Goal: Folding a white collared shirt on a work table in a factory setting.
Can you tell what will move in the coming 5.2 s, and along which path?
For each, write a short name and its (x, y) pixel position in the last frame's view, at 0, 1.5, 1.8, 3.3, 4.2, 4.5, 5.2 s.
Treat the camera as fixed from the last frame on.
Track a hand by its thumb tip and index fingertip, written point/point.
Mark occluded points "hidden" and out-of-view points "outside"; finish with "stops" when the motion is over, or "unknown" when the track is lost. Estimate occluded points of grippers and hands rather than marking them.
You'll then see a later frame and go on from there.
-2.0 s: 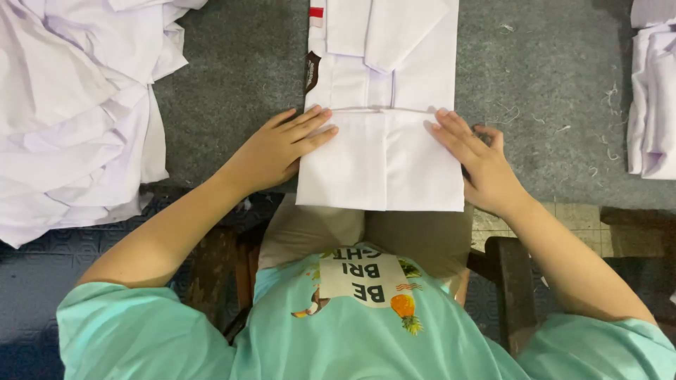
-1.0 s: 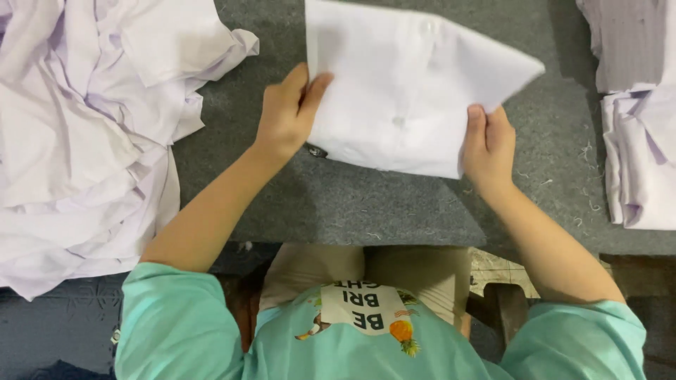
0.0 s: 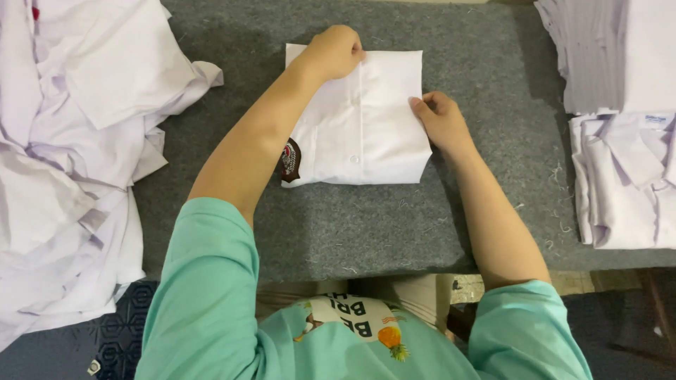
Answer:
left hand: (361, 53)/(355, 65) (370, 157)/(361, 113) (295, 173)/(272, 152) unknown
right hand: (413, 99)/(415, 108) (409, 164)/(417, 149) (423, 172)/(433, 157) (352, 84)/(356, 59) (426, 88)/(423, 80) (415, 103)/(420, 110) (418, 109)/(420, 117)

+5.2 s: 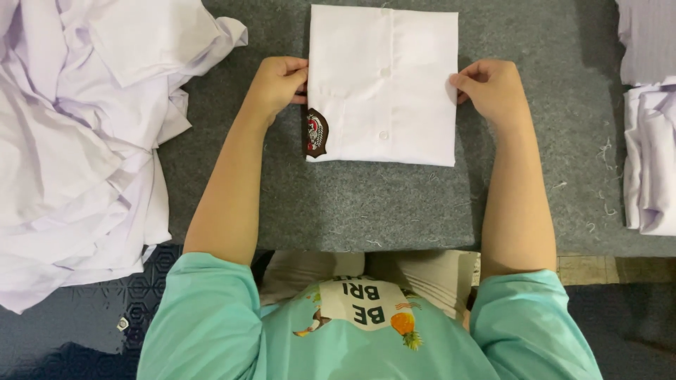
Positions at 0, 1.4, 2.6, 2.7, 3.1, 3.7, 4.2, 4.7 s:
left hand: (310, 70)/(321, 67) (306, 69)/(315, 71) (384, 109)/(381, 69) (406, 141)/(411, 94) (409, 151)/(413, 104) (401, 140)/(410, 103) (382, 104)/(370, 57) (381, 109)/(366, 66)
right hand: (454, 76)/(456, 86) (455, 80)/(456, 90) (458, 73)/(464, 81) (459, 72)/(465, 80) (459, 73)/(466, 71) (449, 129)/(452, 129) (389, 86)/(404, 49) (423, 65)/(450, 39)

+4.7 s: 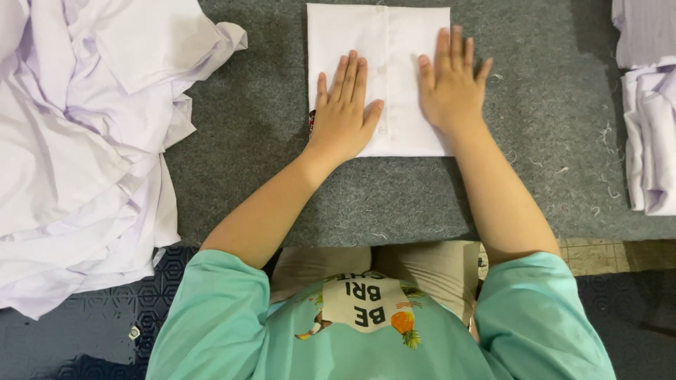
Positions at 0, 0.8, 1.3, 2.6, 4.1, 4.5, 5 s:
left hand: (380, 101)/(363, 60) (422, 152)/(433, 119) (312, 62)/(301, 39) (309, 82)/(311, 88) (317, 78)/(313, 79) (312, 70)/(311, 66) (319, 79)/(314, 78)
right hand: (420, 55)/(445, 29) (414, 47)/(427, 18) (450, 70)/(458, 85) (451, 88)/(454, 94) (455, 82)/(453, 84) (454, 73)/(452, 79) (455, 70)/(454, 78)

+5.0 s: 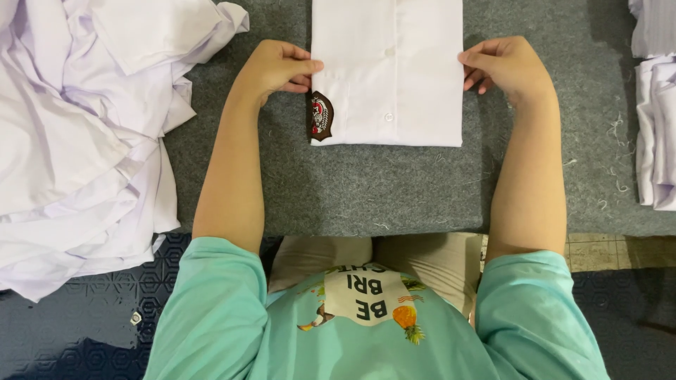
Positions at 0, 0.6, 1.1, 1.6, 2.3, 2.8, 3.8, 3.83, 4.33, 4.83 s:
left hand: (321, 66)/(316, 64) (359, 65)/(354, 37) (380, 84)/(373, 37) (322, 32)/outside (318, 40)/(305, 7) (379, 70)/(375, 27) (384, 84)/(374, 39) (384, 85)/(373, 41) (330, 46)/(303, 26) (326, 62)/(317, 75)
right hand: (461, 58)/(460, 67) (427, 50)/(435, 30) (377, 77)/(377, 34) (374, 81)/(376, 38) (379, 79)/(377, 39) (378, 69)/(378, 32) (382, 51)/(401, 14) (381, 55)/(401, 18) (420, 56)/(455, 16) (346, 72)/(371, 31)

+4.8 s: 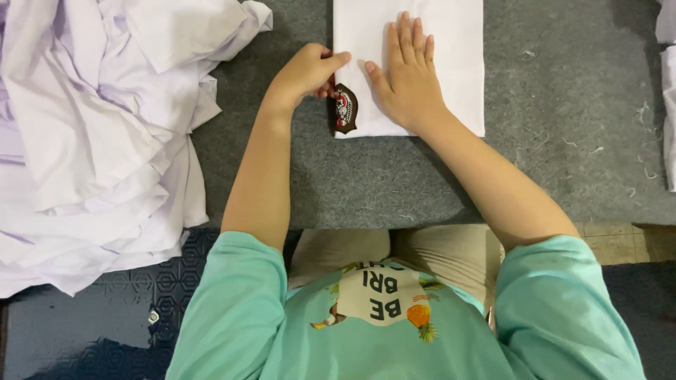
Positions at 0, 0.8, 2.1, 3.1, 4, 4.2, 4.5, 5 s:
white collared shirt: (409, 58) (391, 43) (456, 73) (407, 94) (398, 75) stops
left hand: (349, 53)/(339, 67) outside (403, 96)/(385, 91) (337, 95)/(318, 83) (342, 21)/(336, 23) (341, 28)/(333, 28) (340, 12)/(339, 11) (341, 23)/(340, 19)
right hand: (369, 62)/(393, 21) (425, 30)/(399, 34) (522, 115)/(529, 93) (480, 107)/(486, 92) (456, 14)/(454, 8) (456, 19)/(458, 15) (463, 8)/(464, 5) (457, 13)/(458, 9)

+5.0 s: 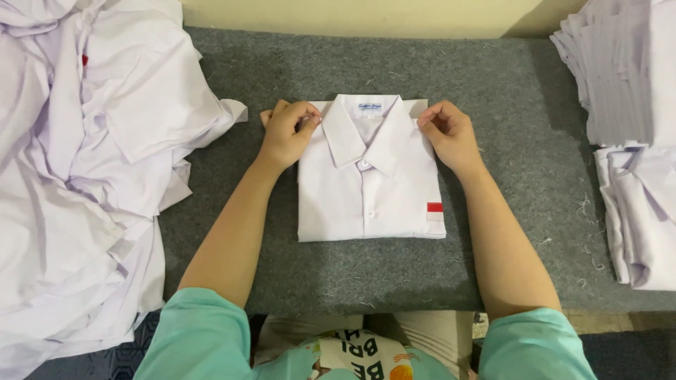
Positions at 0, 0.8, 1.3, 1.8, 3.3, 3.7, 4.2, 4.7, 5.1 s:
left hand: (317, 122)/(317, 119) (313, 124)/(314, 121) (312, 124)/(309, 122) (307, 122)/(306, 127) (307, 124)/(301, 127) (306, 120)/(301, 121) (306, 122)/(303, 125) (307, 118)/(303, 116) (365, 160)/(367, 132)
right hand: (421, 120)/(422, 117) (429, 119)/(431, 131) (428, 126)/(427, 125) (427, 127)/(433, 145) (427, 124)/(430, 135) (428, 122)/(429, 130) (426, 126)/(428, 131) (431, 124)/(434, 124) (383, 153)/(379, 138)

